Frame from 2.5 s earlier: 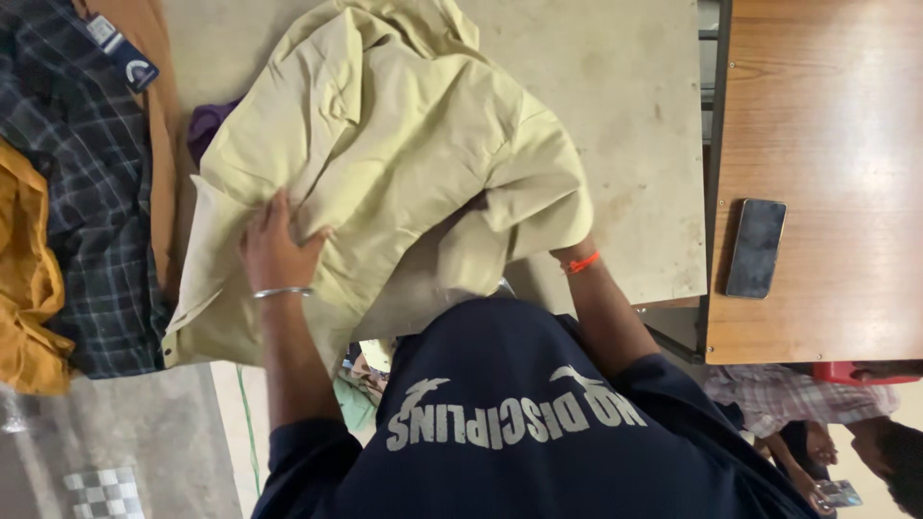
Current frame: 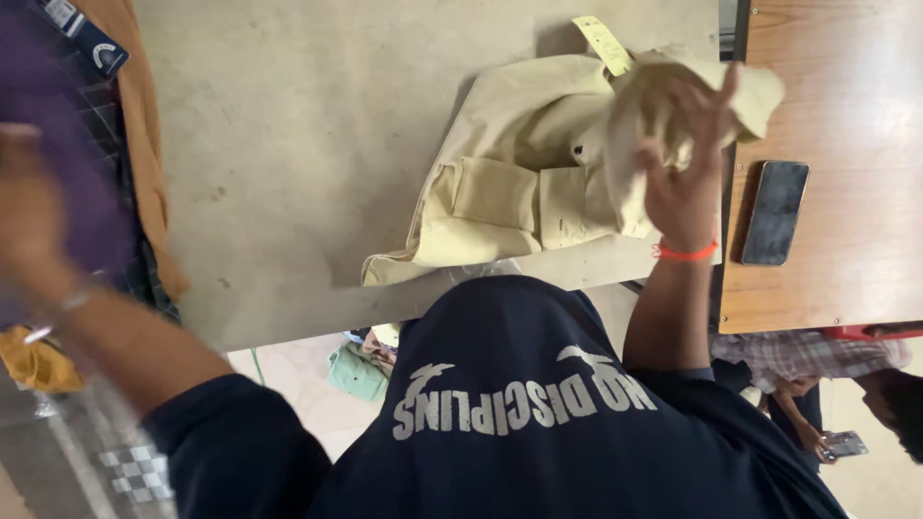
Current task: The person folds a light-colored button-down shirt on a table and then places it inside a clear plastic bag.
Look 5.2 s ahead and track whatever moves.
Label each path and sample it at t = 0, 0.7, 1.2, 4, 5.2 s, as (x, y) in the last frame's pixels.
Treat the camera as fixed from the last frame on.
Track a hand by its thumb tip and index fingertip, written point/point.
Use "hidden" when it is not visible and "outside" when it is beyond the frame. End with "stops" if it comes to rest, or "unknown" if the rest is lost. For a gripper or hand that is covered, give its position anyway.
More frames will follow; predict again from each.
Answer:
pale yellow button-down shirt: (555, 166) (566, 153) (501, 317) (434, 85) (438, 80)
purple garment: (50, 166) (80, 169) stops
left hand: (88, 157)/(26, 128) (364, 229)/(353, 188) (199, 214)/(160, 194) outside (413, 221)/(384, 168)
right hand: (658, 133)/(740, 88) (774, 129)/(793, 111) (727, 103)/(762, 84) (491, 50)/outside (611, 150)/(619, 101)

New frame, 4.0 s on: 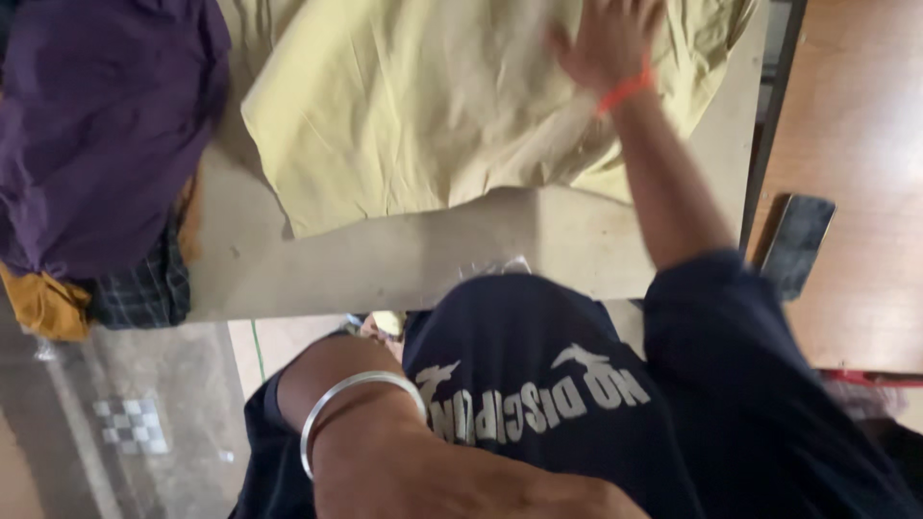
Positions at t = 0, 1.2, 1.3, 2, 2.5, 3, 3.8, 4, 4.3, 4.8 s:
pale yellow button-down shirt: (476, 87) (483, 83) (480, 86) (502, 130) (486, 161) (474, 155) (491, 144) (487, 139) (477, 79) (493, 123)
left hand: outside (439, 220)/(416, 164) (439, 220)/(415, 164) (394, 256)/(410, 205) (354, 258)/(351, 246) (262, 79)/(252, 75) (342, 173)/(296, 137) (338, 155)/(293, 119) (332, 78)/(284, 35) (380, 194)/(339, 155)
right hand: (538, 57)/outside (652, 171)/(663, 121) (624, 175)/(639, 129) (709, 244)/(715, 254) (673, 267)/(714, 235) (596, 183)/(626, 139) (611, 224)/(656, 177) (614, 165)/(668, 127) (603, 64)/(650, 23) (589, 204)/(622, 160)

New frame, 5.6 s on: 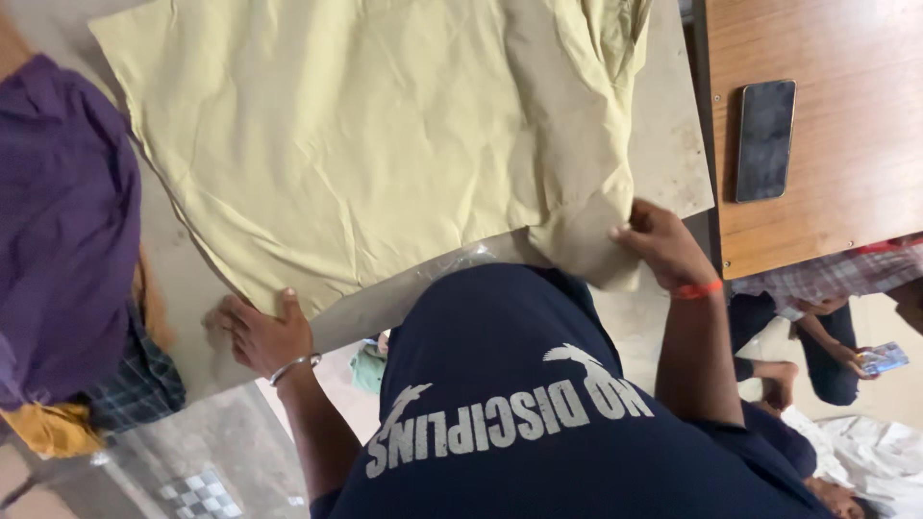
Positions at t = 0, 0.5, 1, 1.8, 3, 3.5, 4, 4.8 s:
pale yellow button-down shirt: (397, 123) (397, 135) (393, 135) (381, 132) (398, 143) (381, 92) (364, 72) (412, 132)
left hand: (295, 295)/(231, 301) (293, 301)/(227, 306) (287, 305)/(231, 307) (267, 297)/(221, 293) (268, 325)/(213, 323) (193, 266)/(142, 254) (169, 170)/(121, 171) (332, 228)/(278, 199)
right hand: (616, 241)/(612, 221) (666, 291)/(646, 260) (689, 324)/(714, 320) (539, 109)/(569, 51) (658, 162)/(689, 132) outside outside (549, 148)/(574, 86)

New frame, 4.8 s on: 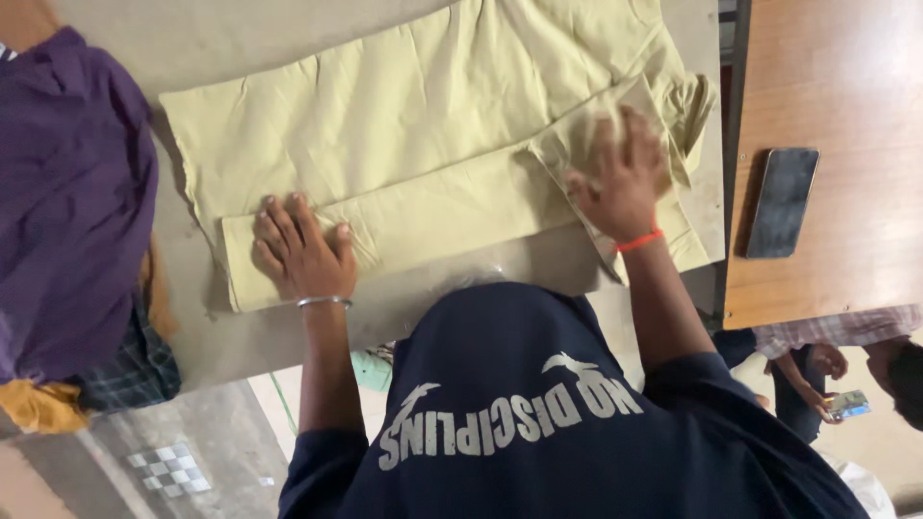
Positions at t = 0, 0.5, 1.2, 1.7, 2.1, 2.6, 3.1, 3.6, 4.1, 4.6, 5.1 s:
pale yellow button-down shirt: (440, 144) (445, 152) (442, 176) (446, 170) (446, 170) (443, 168) (428, 164) (426, 162) (435, 164) (437, 167) (454, 163)
left hand: (348, 228)/(297, 195) (349, 229)/(299, 198) (536, 322)/(528, 249) (387, 270)/(384, 264) (337, 290)/(317, 290) (301, 275)/(280, 248) (261, 248)/(253, 237) (306, 248)/(246, 219) (297, 270)/(242, 249) (377, 215)/(331, 179) (383, 232)/(340, 192)
right hand: (571, 176)/(604, 119) (627, 250)/(690, 200) (611, 222)/(627, 158) (562, 298)/(570, 237) (561, 233)/(573, 177) (625, 186)/(628, 162) (637, 200)/(629, 188) (548, 220)/(558, 170) (591, 214)/(644, 167) (476, 202)/(486, 143) (587, 177)/(621, 130)

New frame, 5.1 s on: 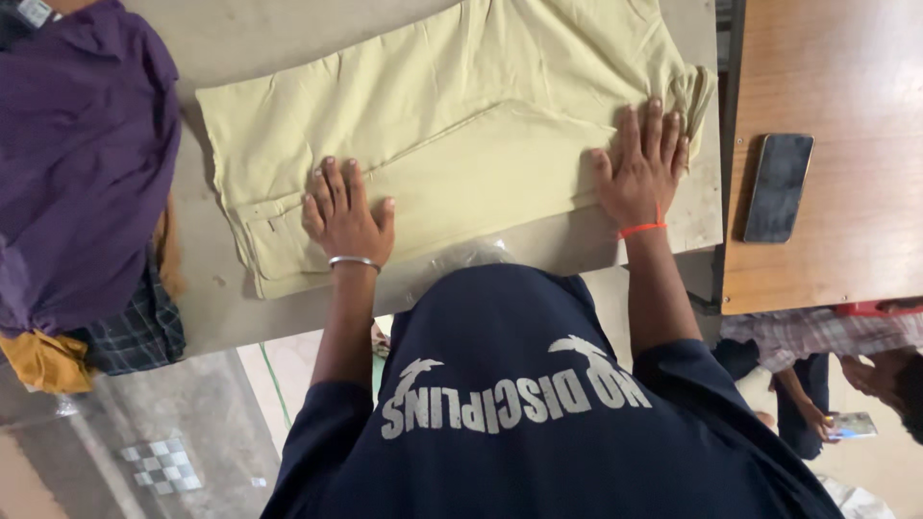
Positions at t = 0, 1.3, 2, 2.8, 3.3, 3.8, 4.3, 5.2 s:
pale yellow button-down shirt: (461, 137) (470, 138) (467, 161) (473, 161) (477, 167) (475, 163) (461, 157) (459, 156)
left hand: (390, 205)/(350, 162) (245, 136)/(244, 132) (331, 226)/(294, 191) (334, 172)/(290, 119) (413, 129)/(443, 84) (386, 124)/(383, 99) (315, 189)/(303, 134) (282, 214)/(283, 178)
right hand: (589, 154)/(623, 110) outside (629, 103)/(678, 42) (523, 94)/(503, 55) (521, 185)/(484, 181) (495, 201)/(499, 142) (548, 150)/(526, 118) (561, 147)/(543, 103)

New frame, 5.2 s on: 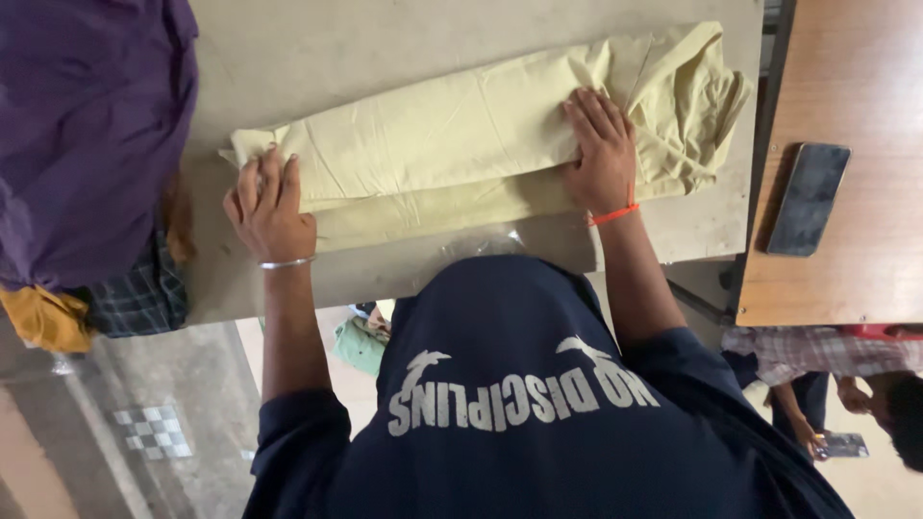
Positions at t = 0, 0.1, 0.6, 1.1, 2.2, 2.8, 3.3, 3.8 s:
pale yellow button-down shirt: (476, 151) (470, 155) (479, 154) (491, 144) (481, 139) (554, 115) (570, 106) (531, 95)
left hand: (286, 194)/(291, 158) (303, 202)/(293, 156) (368, 194)/(324, 140) (372, 163)/(321, 123) (277, 183)/(237, 194) (448, 134)/(393, 50) (460, 136)/(417, 66) (468, 168)/(437, 139)
right hand: (581, 152)/(567, 105) (578, 154)/(569, 104) (540, 153)/(569, 84) (593, 46)/outside (577, 79)/(607, 30) (576, 79)/(608, 29) (574, 62)/(595, 12) unknown

